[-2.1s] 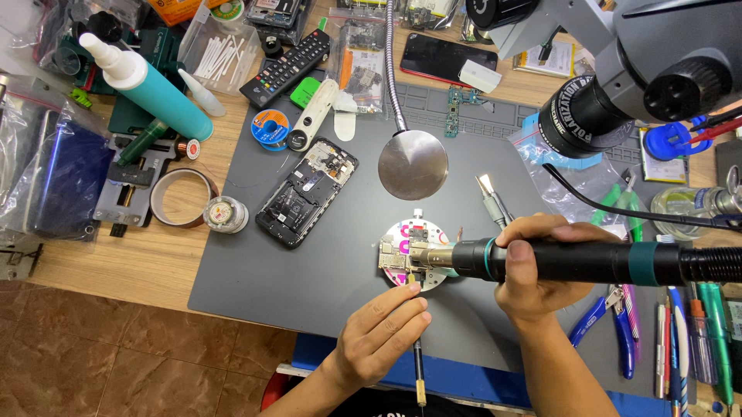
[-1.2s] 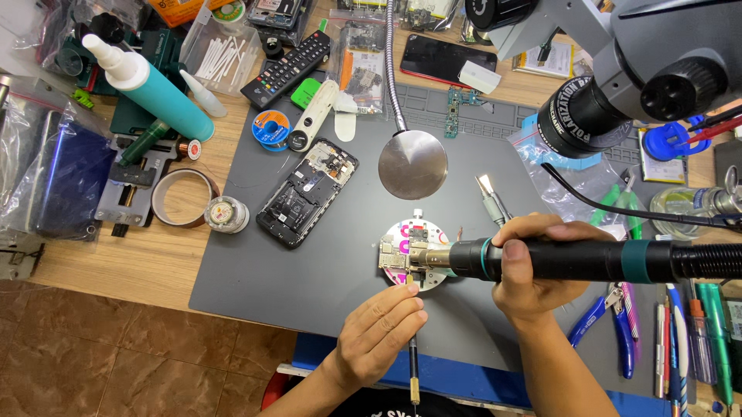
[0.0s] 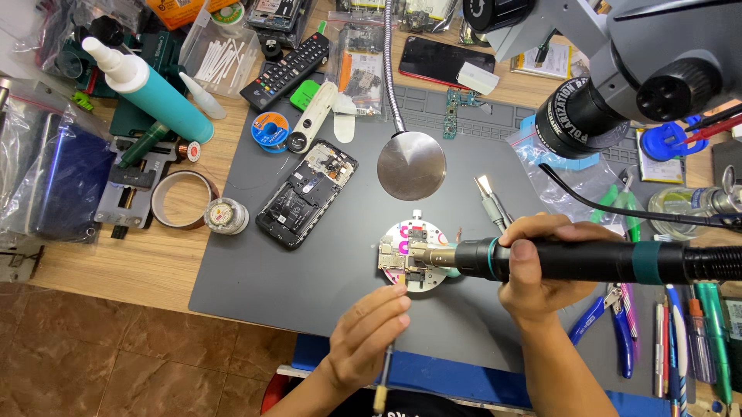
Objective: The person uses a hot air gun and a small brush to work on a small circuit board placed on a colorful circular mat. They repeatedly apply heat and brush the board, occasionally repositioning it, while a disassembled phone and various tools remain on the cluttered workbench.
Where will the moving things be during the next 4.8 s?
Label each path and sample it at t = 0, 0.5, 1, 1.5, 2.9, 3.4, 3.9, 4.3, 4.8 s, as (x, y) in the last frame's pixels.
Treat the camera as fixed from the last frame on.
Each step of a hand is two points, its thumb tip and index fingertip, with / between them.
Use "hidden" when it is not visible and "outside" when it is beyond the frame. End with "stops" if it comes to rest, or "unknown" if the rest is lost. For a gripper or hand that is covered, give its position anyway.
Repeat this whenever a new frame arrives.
black and teal hot air gun: (580, 261) (664, 321) (692, 345) (693, 347) (652, 319) (621, 303) (601, 287) (602, 286) (624, 290)
thin black brush tool with gold ends: (388, 353) (375, 298) (397, 272) (406, 259) (360, 306) (325, 256) (350, 259) (337, 258) (369, 254)
left hand: (396, 333)/(406, 320) (392, 311)/(371, 290) (425, 301)/(387, 254) (405, 295)/(412, 242) (361, 309)/(371, 305) (348, 259)/(351, 250) (382, 263)/(386, 254) (366, 262)/(362, 255) (370, 243)/(388, 233)
right hand: (520, 241)/(567, 233) (696, 312)/outside (722, 338)/outside (729, 340)/outside (684, 307)/(732, 313) (622, 280)/(666, 285) (577, 264)/(619, 260) (583, 262)/(627, 258) (611, 266)/(656, 266)

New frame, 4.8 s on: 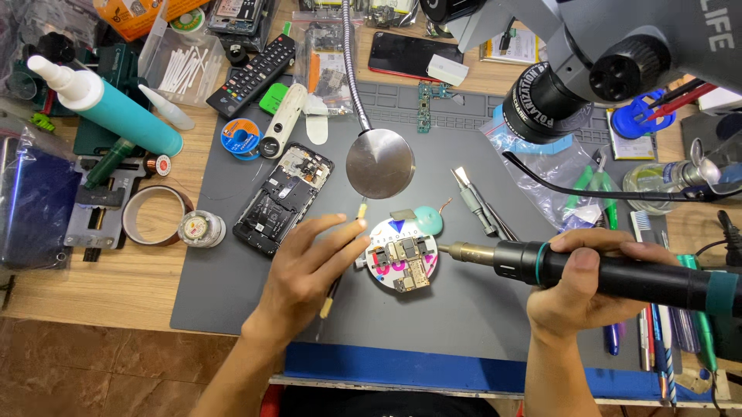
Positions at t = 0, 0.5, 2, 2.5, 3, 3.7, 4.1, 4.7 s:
thin black brush tool with gold ends: (344, 261) hidden (354, 228) (354, 228) (354, 228) (354, 228) (340, 243) (300, 288)
colorful round holder with circuit board: (401, 254) (401, 254) (402, 255) (406, 268) (407, 283) (402, 256) stops
left hand: (348, 248)/(365, 236) (343, 221)/(370, 207) (403, 289)/(371, 238) (416, 304)/(377, 261) (424, 318)/(373, 266) (355, 242)/(333, 223) (341, 257)/(339, 247) (316, 287)/(335, 278)
right hand: (586, 250)/(629, 246) (591, 250)/(633, 249) (600, 246)/(641, 242) (598, 244)/(636, 237) (597, 242)/(639, 238) (595, 245)/(636, 241) (607, 245)/(646, 238) (593, 246)/(642, 239)

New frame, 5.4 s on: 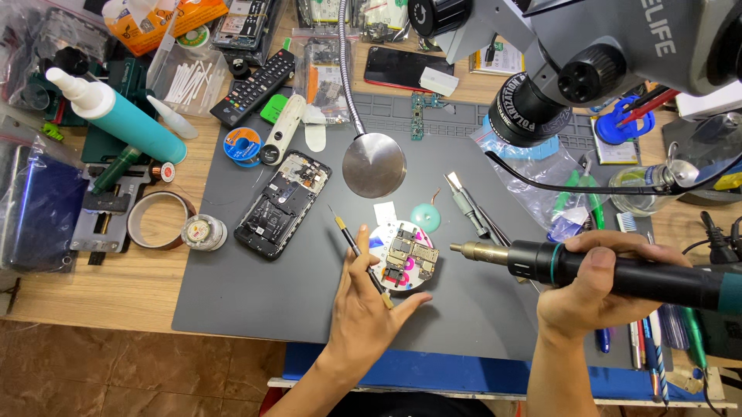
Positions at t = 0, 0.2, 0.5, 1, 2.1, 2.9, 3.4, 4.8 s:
black and teal hot air gun: (605, 272) (607, 272) (597, 269) (581, 257) (546, 248) (532, 245) stops
thin black brush tool with gold ends: (363, 262) (366, 257) (348, 242) (348, 239) (280, 255) (292, 288) (311, 279) (312, 279)
colorful round holder with circuit board: (401, 256) (402, 257) (395, 257) (393, 255) (374, 260) stops
left hand: (430, 298)/(370, 250) (422, 287)/(378, 256) (386, 305)/(361, 249) (396, 302)/(363, 249) (282, 267)/(305, 257) (328, 295)/(321, 289) (347, 286)/(341, 280) (348, 287)/(340, 279)
right hand: (602, 252)/(642, 246) (602, 252)/(643, 246) (587, 247)/(629, 243) (569, 235)/(606, 230) (505, 231)/(544, 222) (484, 232)/(528, 220) (481, 230)/(521, 218) (487, 232)/(525, 219)

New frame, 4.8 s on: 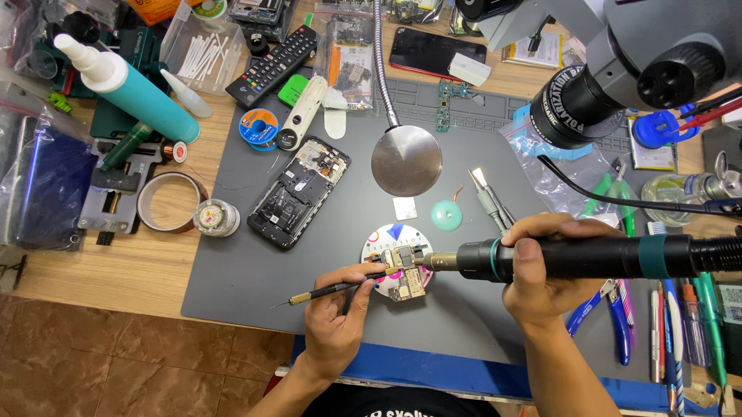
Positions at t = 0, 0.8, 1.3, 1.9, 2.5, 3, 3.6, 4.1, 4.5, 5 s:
right hand: (526, 241)/(570, 230) (522, 243)/(568, 232) (518, 244)/(566, 235) (516, 246)/(562, 236) (513, 246)/(558, 236) (512, 246)/(558, 236) (513, 247)/(559, 237) (513, 247)/(559, 237) (516, 247)/(561, 237) (526, 246)/(572, 236)

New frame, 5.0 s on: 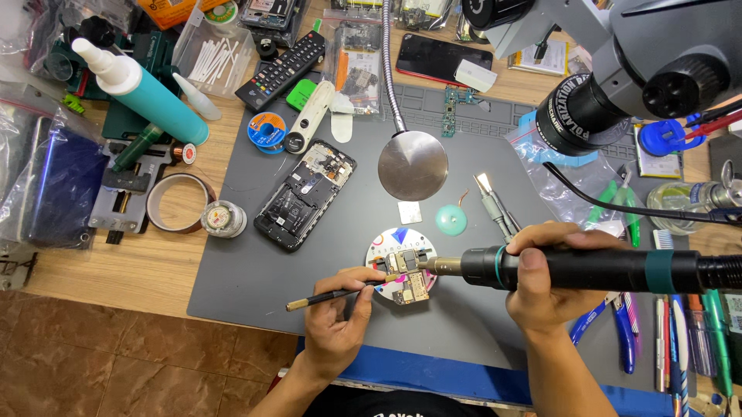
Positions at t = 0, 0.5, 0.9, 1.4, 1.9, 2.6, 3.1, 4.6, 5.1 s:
thin black brush tool with gold ends: (340, 292) (347, 293) (350, 296) (355, 302) (356, 300) (359, 307) (359, 307) (348, 303) (347, 301)
left hand: (368, 292)/(358, 286) (375, 292)/(368, 287) (378, 294)/(368, 290) (379, 300)/(374, 295) (383, 298)/(375, 293) (383, 301)/(379, 297) (384, 302)/(378, 297) (375, 298)/(367, 295) (374, 297)/(364, 293)

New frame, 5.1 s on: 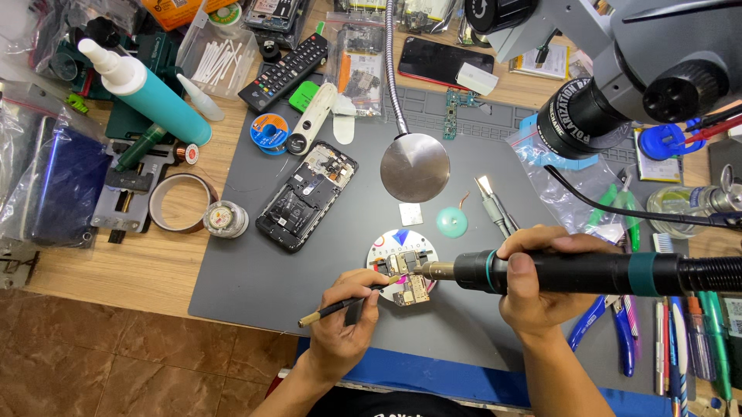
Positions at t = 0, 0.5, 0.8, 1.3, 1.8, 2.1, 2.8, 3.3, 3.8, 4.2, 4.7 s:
black and teal hot air gun: (575, 273) (576, 273) (577, 274) (578, 286) (571, 293) stops
thin black brush tool with gold ends: (348, 301) (346, 301) (342, 310) (355, 340) (361, 331) (363, 330) (367, 333) (375, 337) stops
left hand: (375, 298)/(365, 294) (373, 298)/(363, 294) (367, 304)/(357, 298) (378, 323)/(375, 315) (381, 312)/(385, 302) (382, 310)/(387, 300) (385, 310)/(390, 302) (394, 310)/(397, 297) (395, 312)/(399, 302) stops
right hand: (517, 255)/(564, 245) (519, 255)/(565, 245) (523, 257)/(569, 248) (520, 265)/(569, 259) (513, 273)/(562, 265) stops

